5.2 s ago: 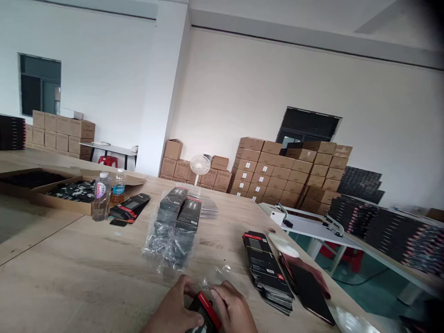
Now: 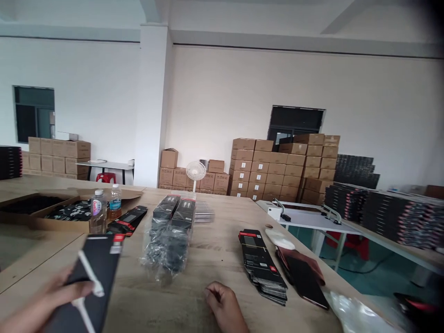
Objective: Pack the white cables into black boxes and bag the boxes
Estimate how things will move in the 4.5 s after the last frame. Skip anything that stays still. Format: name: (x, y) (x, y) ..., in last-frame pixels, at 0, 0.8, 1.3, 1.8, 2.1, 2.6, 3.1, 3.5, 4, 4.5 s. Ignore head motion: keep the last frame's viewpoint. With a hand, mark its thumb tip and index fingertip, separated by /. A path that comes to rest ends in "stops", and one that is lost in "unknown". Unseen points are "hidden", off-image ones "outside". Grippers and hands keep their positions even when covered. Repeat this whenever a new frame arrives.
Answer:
black cable box with red top: hidden (191, 312) (193, 321) (191, 311) (188, 308) (189, 312) (189, 319) (190, 316) (189, 311) (189, 306)
clear plastic bag: hidden hidden (267, 275) (219, 275) (214, 275) (202, 282) (200, 286) (197, 281) (196, 278) (199, 276)

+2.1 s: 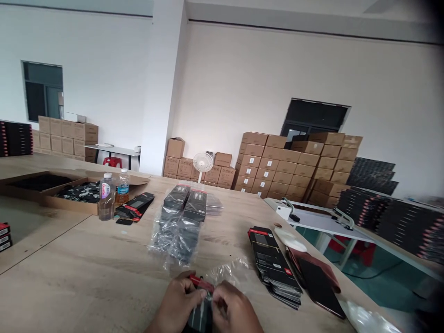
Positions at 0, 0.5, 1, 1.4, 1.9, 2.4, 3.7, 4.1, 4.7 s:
black cable box with red top: (201, 305) (201, 309) (199, 316) (201, 313) (200, 308) (201, 303) (206, 293) (211, 283) (230, 280)
clear plastic bag: (228, 275) (213, 280) (211, 284) (209, 278) (207, 274) (211, 273) (209, 278) (211, 279) (226, 286)
left hand: (206, 289)/(197, 302) (199, 296)/(203, 292) (192, 310)/(197, 280) (194, 311)/(196, 282) (198, 298)/(205, 287) (198, 290)/(207, 283) (192, 316)/(196, 296) (204, 329)/(206, 301) unknown
right hand: (219, 306)/(216, 309) (229, 284)/(222, 284) (214, 292)/(208, 299) (214, 284)/(209, 291) (222, 288)/(215, 290) (222, 293)/(220, 299) unknown

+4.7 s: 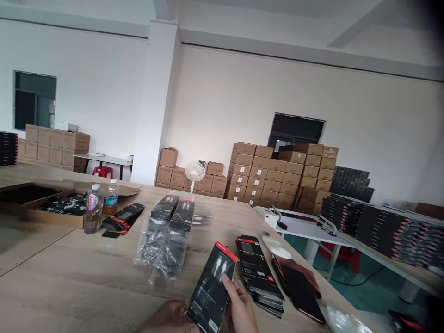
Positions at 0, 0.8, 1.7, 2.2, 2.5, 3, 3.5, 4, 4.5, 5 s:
black cable box with red top: (213, 288) (166, 202) stops
clear plastic bag: (210, 294) (161, 208) (162, 217) stops
black cable box with red top: hidden hidden hidden hidden (60, 281) (173, 312) (180, 326) (182, 323) (182, 322) (178, 319)
clear plastic bag: hidden hidden hidden hidden hidden hidden hidden (215, 294) (199, 310) (186, 299)
right hand: (223, 275)/(218, 274) (217, 280)/(206, 284) unknown

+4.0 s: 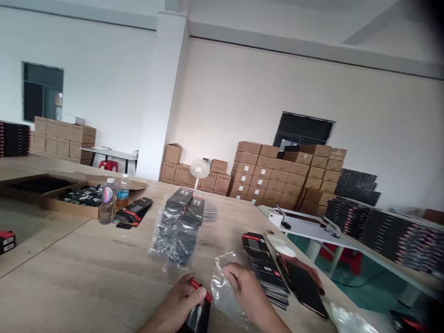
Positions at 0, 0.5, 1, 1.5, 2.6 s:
black cable box with red top: (198, 308) (197, 307) (193, 305) (191, 304) (205, 318)
clear plastic bag: (228, 285) (211, 299) (200, 288) (205, 279) (203, 289)
left hand: (205, 289)/(205, 305) (203, 302)/(200, 307) (201, 290)/(200, 299) (192, 289)/(197, 278) (199, 330)/(211, 298)
right hand: (225, 271)/(224, 284) (211, 276)/(209, 281) (207, 295)/(209, 300) (222, 284)/(218, 286) (214, 288)/(211, 293)

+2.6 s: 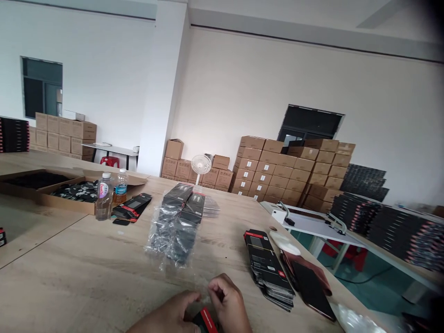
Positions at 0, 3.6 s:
black cable box with red top: (204, 323) (220, 279)
clear plastic bag: (202, 290) (218, 285)
left hand: outside/(210, 300) (204, 330)/(197, 325)
right hand: (214, 289)/(210, 294) (231, 268)/(226, 260)

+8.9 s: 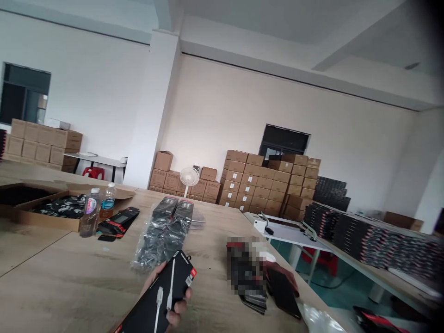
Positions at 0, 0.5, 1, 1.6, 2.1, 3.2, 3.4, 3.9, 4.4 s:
black cable box with red top: (161, 298) (184, 330) (179, 309) (172, 313) (174, 316) (177, 312) (179, 312) (174, 310) (176, 314)
clear plastic bag: hidden outside (201, 280) (185, 292) (193, 287) (191, 287) (191, 275) (186, 284) (177, 283)
left hand: (169, 262)/(187, 293) outside/(188, 295) (189, 319)/(182, 330) (183, 295)/(176, 310) (175, 309)/(181, 289) (176, 306)/(187, 295) (176, 306)/(187, 297) (171, 303)/(181, 294) (172, 308)/(183, 300)

